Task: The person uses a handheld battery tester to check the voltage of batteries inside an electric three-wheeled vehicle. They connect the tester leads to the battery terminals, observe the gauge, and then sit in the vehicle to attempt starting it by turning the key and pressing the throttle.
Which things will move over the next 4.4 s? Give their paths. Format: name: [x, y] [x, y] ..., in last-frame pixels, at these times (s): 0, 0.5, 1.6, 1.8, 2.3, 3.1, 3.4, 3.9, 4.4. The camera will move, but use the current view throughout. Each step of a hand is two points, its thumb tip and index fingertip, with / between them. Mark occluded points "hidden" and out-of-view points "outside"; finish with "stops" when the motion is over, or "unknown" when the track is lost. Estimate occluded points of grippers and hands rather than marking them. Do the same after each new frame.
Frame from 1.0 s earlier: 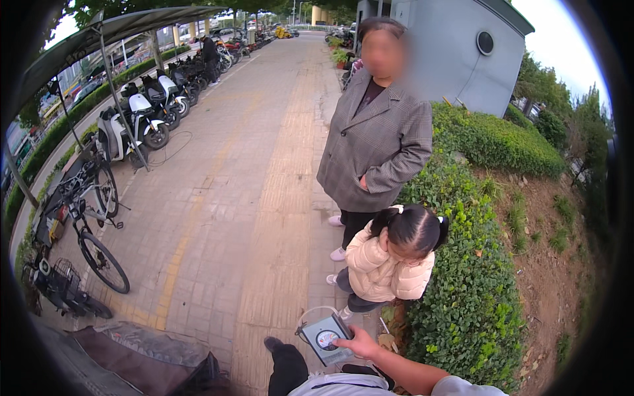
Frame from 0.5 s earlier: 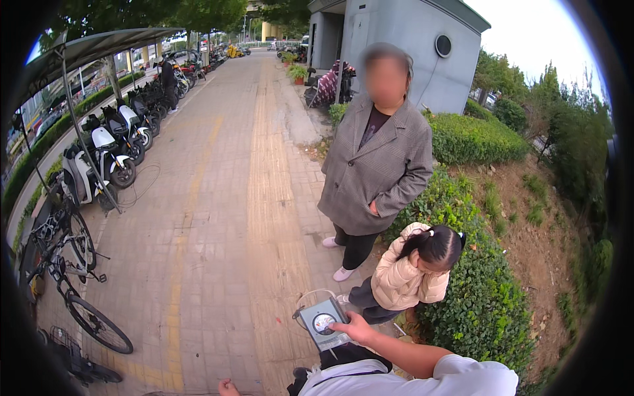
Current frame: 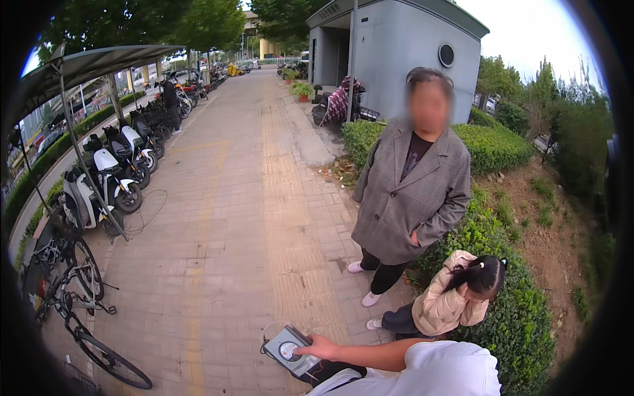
gray analog battery tester with red probe lead: [291, 351] [204, 323] [108, 352] [104, 356] [95, 390] hidden hidden hidden hidden
left hand: [255, 387]/[252, 385] outside outside outside outside unknown
right hand: [294, 351]/[303, 344] [204, 321]/[210, 318] [104, 348]/[110, 346] [99, 352]/[105, 351] [90, 387]/[93, 384] unknown

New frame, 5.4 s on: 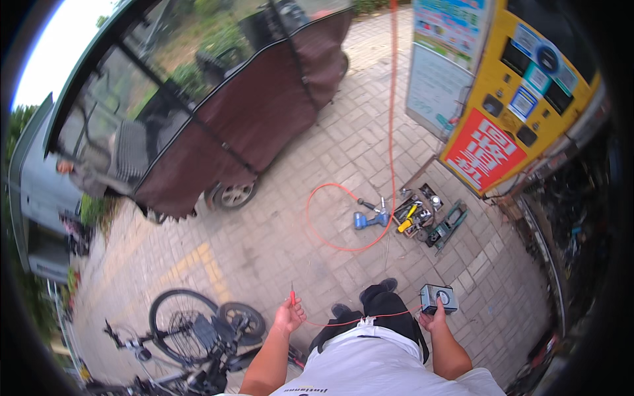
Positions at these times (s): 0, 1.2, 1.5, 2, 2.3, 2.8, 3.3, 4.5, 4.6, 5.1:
gray analog battery tester with red probe lead: [439, 299] [352, 241] [341, 240] [326, 237] [316, 235] [301, 232] [269, 325] [203, 348] [207, 348] [216, 353]
left hand: [289, 297]/[299, 299] [295, 345]/[303, 345] [289, 360]/[294, 355] [271, 346]/[271, 346] [288, 351]/[290, 351] [311, 358]/[317, 356] [294, 372]/[294, 367] [203, 353]/[210, 352] [207, 353]/[215, 351] [216, 361]/[224, 366]
right hand: [439, 297]/[427, 306] [355, 236]/[357, 246] [330, 236]/[335, 243] [311, 248]/[318, 250] [306, 254]/[312, 253] [299, 251]/[304, 247] [271, 318]/[279, 310] [254, 207]/[260, 206] [209, 201]/[213, 201] [182, 240]/[186, 237]

